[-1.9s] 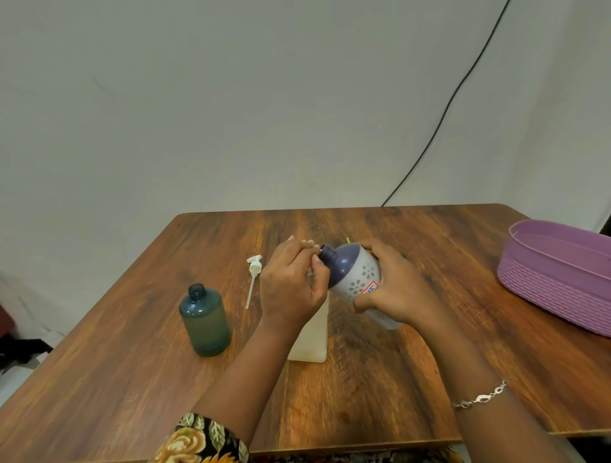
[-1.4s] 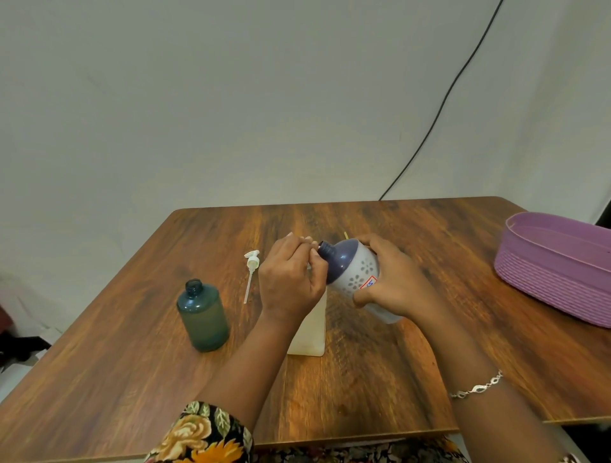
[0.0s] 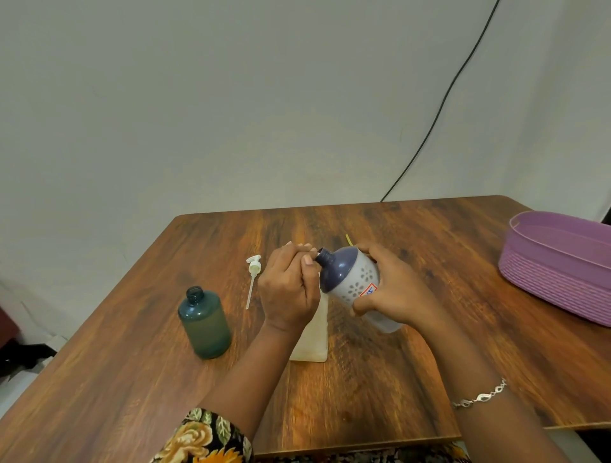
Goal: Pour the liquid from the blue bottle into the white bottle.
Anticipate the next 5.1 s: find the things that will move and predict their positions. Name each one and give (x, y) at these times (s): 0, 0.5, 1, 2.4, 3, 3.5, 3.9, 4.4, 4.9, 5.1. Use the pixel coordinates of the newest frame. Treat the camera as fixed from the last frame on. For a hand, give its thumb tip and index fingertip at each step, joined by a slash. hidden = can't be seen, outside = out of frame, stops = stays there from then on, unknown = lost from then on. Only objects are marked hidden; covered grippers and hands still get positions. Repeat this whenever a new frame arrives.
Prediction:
right hand: (348, 307)/(348, 247) (349, 305)/(346, 248) (351, 305)/(350, 247) (350, 304)/(346, 245) (352, 299)/(348, 240) (352, 307)/(349, 247) (356, 302)/(353, 244) (355, 309)/(353, 250) (358, 304)/(357, 245) (359, 302)/(356, 243)

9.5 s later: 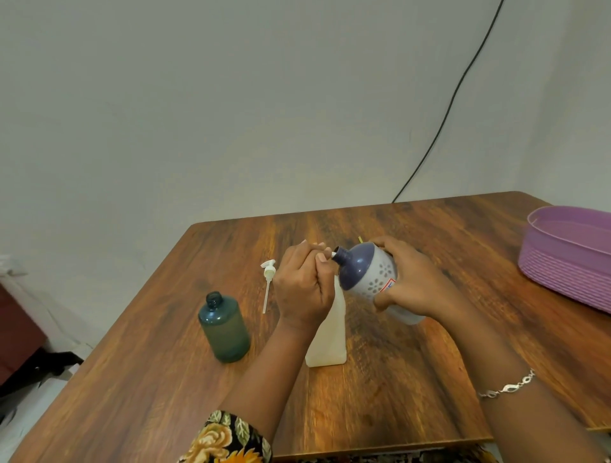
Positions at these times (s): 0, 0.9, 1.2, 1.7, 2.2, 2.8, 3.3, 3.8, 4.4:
left hand: (315, 246)/(325, 251) (311, 245)/(322, 248) (309, 248)/(322, 248) (311, 251)/(324, 246) (313, 248)/(323, 246) (309, 252)/(320, 252) (307, 255)/(320, 253) (306, 258)/(320, 254) (306, 251)/(321, 247)

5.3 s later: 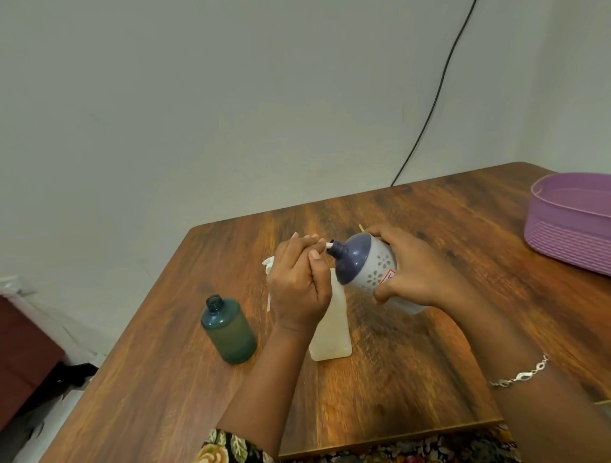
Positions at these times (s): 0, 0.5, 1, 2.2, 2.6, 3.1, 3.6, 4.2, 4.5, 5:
left hand: (306, 246)/(317, 242) (306, 245)/(315, 241) (307, 245)/(315, 240) (304, 245)/(316, 243) (305, 252)/(317, 247) (304, 243)/(316, 245) (308, 246)/(319, 241) (324, 251)/(313, 240) (318, 259)/(313, 247) (315, 251)/(312, 241)

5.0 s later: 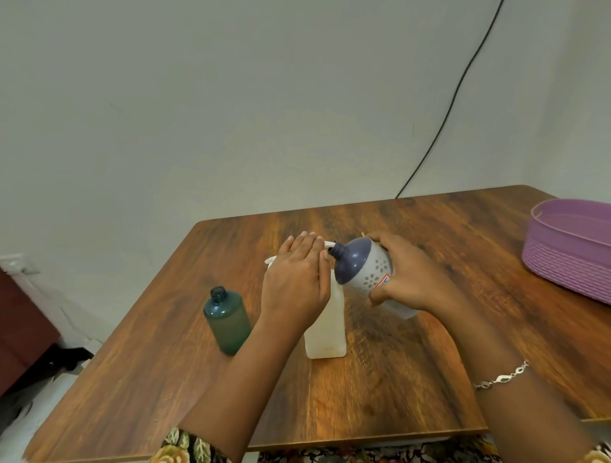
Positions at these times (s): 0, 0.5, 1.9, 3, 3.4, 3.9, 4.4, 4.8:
left hand: (321, 250)/(318, 241) (323, 248)/(315, 238) (297, 231)/(315, 241) (321, 242)/(321, 245) stops

